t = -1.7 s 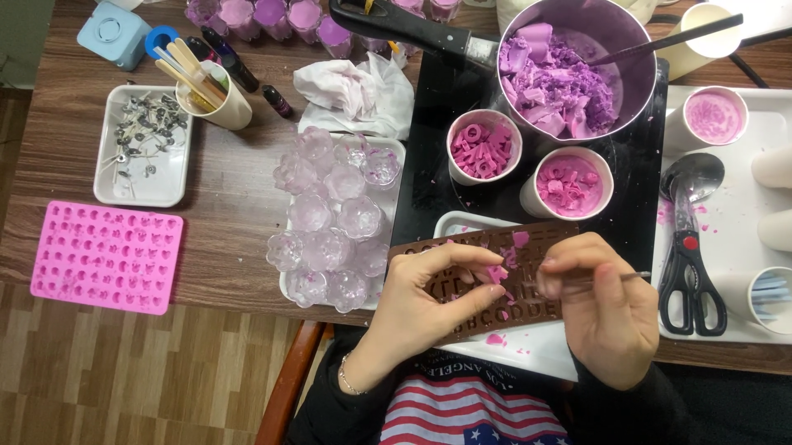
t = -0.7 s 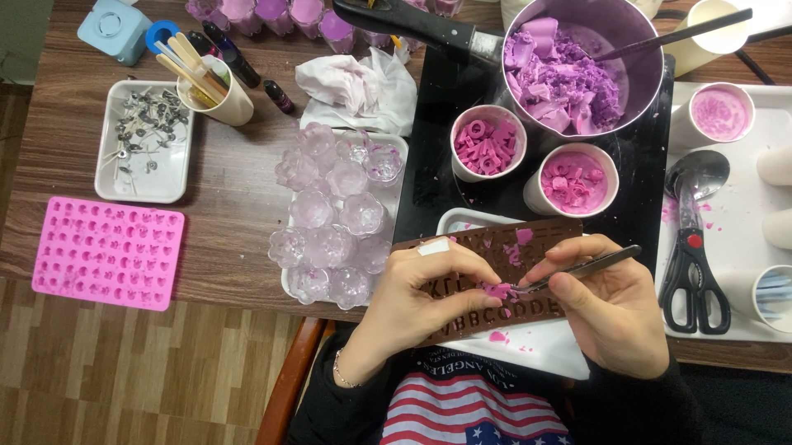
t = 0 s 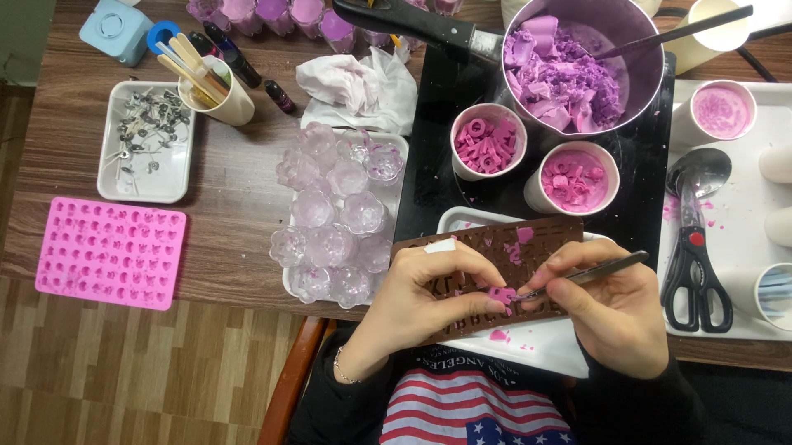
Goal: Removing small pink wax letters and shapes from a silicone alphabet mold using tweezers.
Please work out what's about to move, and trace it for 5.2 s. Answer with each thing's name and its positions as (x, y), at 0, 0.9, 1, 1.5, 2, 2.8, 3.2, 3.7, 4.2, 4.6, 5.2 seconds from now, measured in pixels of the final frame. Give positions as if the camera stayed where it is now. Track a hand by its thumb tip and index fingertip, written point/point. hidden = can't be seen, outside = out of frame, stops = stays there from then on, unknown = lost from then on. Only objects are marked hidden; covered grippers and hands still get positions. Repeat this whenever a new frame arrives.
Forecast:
metal tweezers: (584, 274) (589, 270) (586, 270) (581, 264) (568, 258) (577, 262) (582, 258) (581, 263) (605, 272) hidden hidden
pink wax letter: (501, 295) (509, 293) (507, 293) (481, 231) hidden hidden hidden hidden hidden hidden hidden
pink wax letter: (512, 251) (512, 251) (512, 251) (512, 251) (512, 251) (512, 251) (512, 251) (519, 257) (524, 258) (528, 264) (526, 272)
flat pink wax piece: (525, 234) (525, 234) (525, 234) (525, 234) (525, 234) (525, 234) (525, 234) (530, 242) (534, 236) (542, 239) (539, 247)
left hand: (499, 308)/(496, 286) (508, 308)/(508, 285) (507, 307)/(506, 284) (484, 242)/(477, 222) (470, 163)/(476, 148) (508, 263)/(518, 213) (504, 254)/(504, 217) (511, 259)/(500, 235) (517, 255)/(505, 220) (522, 258)/(510, 219) (518, 262)/(497, 217)
right hand: (558, 286)/(555, 264) (551, 283)/(551, 254) (549, 285)/(547, 254) (552, 280)/(547, 250) (539, 272)/(535, 245) (553, 269)/(552, 249) (557, 265)/(556, 245) (554, 271)/(554, 249) (586, 273)/(567, 264) (535, 280)/(537, 250) (529, 287)/(531, 257)

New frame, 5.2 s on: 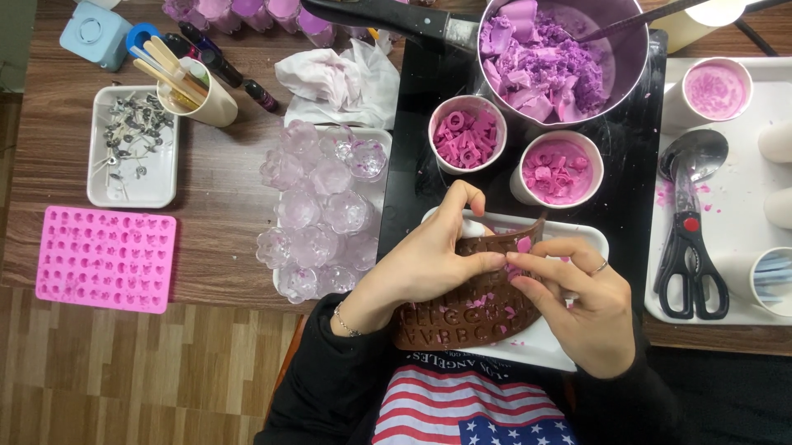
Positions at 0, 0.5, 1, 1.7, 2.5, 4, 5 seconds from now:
metal tweezers: hidden hidden (604, 283) (591, 287) (591, 271) hidden hidden
pink wax letter: (512, 269) (513, 271) (534, 268) (519, 262) (469, 152) hidden hidden
flat pink wax piece: (523, 245) (524, 245) (509, 232) (500, 230) (500, 230) (501, 231) (513, 240)
left hand: (502, 261)/(479, 216) (500, 259)/(478, 212) (500, 256)/(494, 227) (511, 286)/(526, 245) (463, 168)/(466, 135) (489, 247)/(482, 215) (500, 239)/(488, 202)
right hand: (516, 285)/(515, 255) (518, 281)/(521, 265) (542, 281)/(540, 262) (524, 282)/(526, 269) (532, 272)/(530, 252) (519, 250)/(524, 226) (515, 258)/(518, 224)

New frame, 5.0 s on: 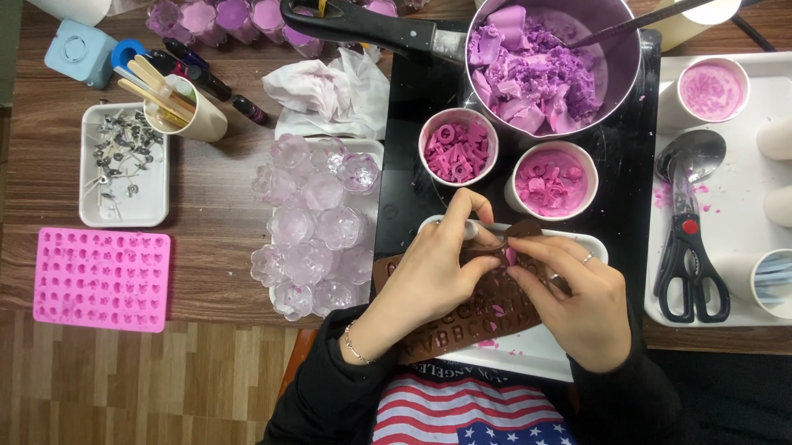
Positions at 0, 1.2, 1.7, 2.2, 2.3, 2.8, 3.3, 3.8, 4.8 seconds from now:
metal tweezers: hidden hidden hidden (590, 273) (589, 273) (566, 275) (585, 278) (555, 301) (576, 312)
flat pink wax piece: (510, 256) (511, 253) (519, 250) (526, 258) (527, 258) (498, 278) (474, 296) (473, 314) (495, 316)
left hand: (496, 256)/(483, 219) (499, 251)/(468, 226) (497, 254)/(464, 226) (490, 262)/(484, 234) (495, 273)/(489, 240) (491, 289)/(490, 270) (467, 306)/(467, 291) (466, 322)/(466, 307) (495, 331)/(487, 313)
right hand: (513, 273)/(515, 239) (514, 260)/(516, 238) (524, 259)/(527, 231) (539, 269)/(529, 243) (539, 268)/(529, 247) (516, 280)/(508, 271) (629, 255)/(561, 277) (557, 297)/(534, 289) (579, 301)/(566, 284)

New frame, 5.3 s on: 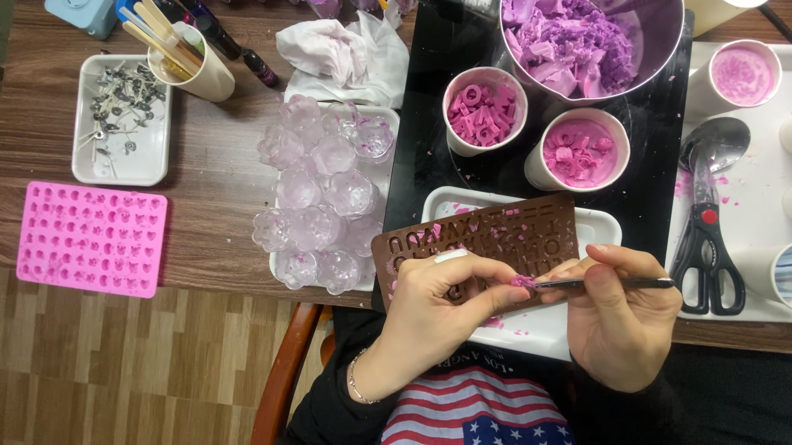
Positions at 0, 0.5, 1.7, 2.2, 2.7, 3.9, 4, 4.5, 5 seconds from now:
metal tweezers: (599, 284) (578, 275) (608, 306) (604, 303) (589, 269) (603, 280) (594, 277) (605, 292) (598, 295)
flat pink wax piece: (522, 283) (529, 291) (527, 272) (525, 273) (533, 276) (509, 274) (505, 270) (509, 284) (513, 282)
left hand: (519, 296)/(513, 279) (522, 308)/(519, 288) (517, 286)/(519, 264) (516, 279)/(516, 261) (521, 290)/(521, 271) (508, 287)/(506, 271) (505, 285)/(505, 269) (502, 294)/(502, 276) (508, 292)/(506, 275)
right hand: (602, 270)/(591, 254) (589, 257)/(567, 238) (595, 285)/(610, 268) (592, 284)/(600, 274) (597, 254)/(582, 230) (624, 261)/(574, 260) (623, 261)/(560, 261) (630, 301)/(604, 289) (604, 298)/(599, 282)

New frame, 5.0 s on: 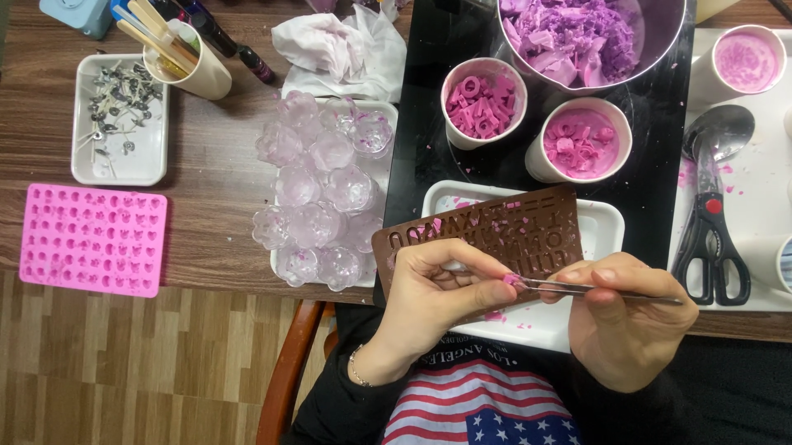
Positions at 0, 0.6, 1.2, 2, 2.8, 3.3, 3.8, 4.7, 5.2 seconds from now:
metal tweezers: (596, 292) (593, 275) (602, 269) (588, 238) (624, 221) (656, 205) (626, 246) (601, 251) (602, 258)
flat pink wax piece: (510, 279) (519, 282) (501, 265) (499, 250) hidden hidden (496, 252) (510, 260) (512, 258)
left hand: (505, 289)/(503, 272) (509, 295)/(512, 274) (501, 277)/(496, 259) (494, 262)/(486, 240) (451, 202)/(458, 182) (473, 226)/(478, 204) (490, 262)/(456, 200) (500, 266)/(470, 217) (505, 266)/(468, 227)
right hand: (603, 295)/(598, 278) (605, 268)/(601, 253) (584, 257)/(555, 246) (539, 247)/(530, 232) (503, 118)/(498, 86) (617, 210)/(575, 170) (703, 236)/(626, 224) (653, 241)/(609, 243) (656, 247)/(612, 248)

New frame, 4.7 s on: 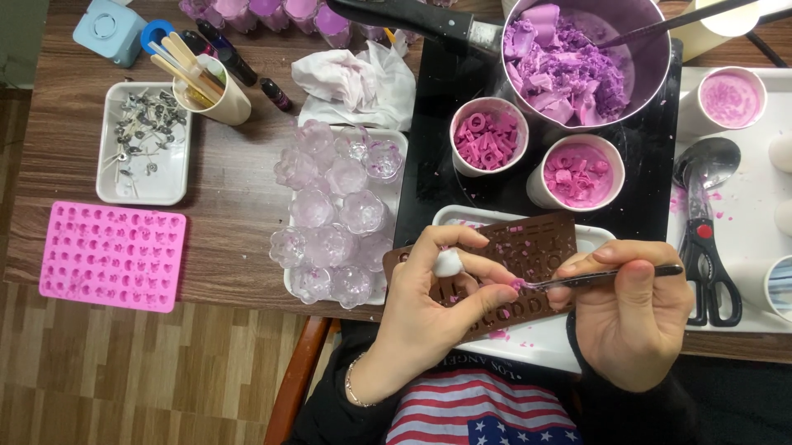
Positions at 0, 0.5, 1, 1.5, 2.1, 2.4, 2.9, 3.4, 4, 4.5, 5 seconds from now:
metal tweezers: (600, 277) (601, 283) (587, 269) (603, 271) (601, 287) (597, 286) (601, 295) (604, 290) (607, 267) (599, 271) (606, 275)
left hand: (508, 290)/(480, 244) (513, 290)/(479, 253) (515, 290)/(465, 255) (512, 291)/(470, 253) (507, 290)/(467, 245) (508, 299)/(470, 245) (504, 285)/(459, 238) (508, 288)/(455, 243) (506, 297)/(472, 243) (511, 305)/(529, 264) (506, 308)/(507, 233)
right hand: (647, 268)/(607, 270) (649, 274)/(610, 274) (630, 250)/(591, 254) (652, 255)/(617, 265) (639, 275)/(601, 270) (628, 274)/(595, 270) (634, 297)/(599, 273) (642, 291)/(608, 273) (646, 252)/(609, 252) (610, 257)/(589, 249) (628, 259)/(602, 258)

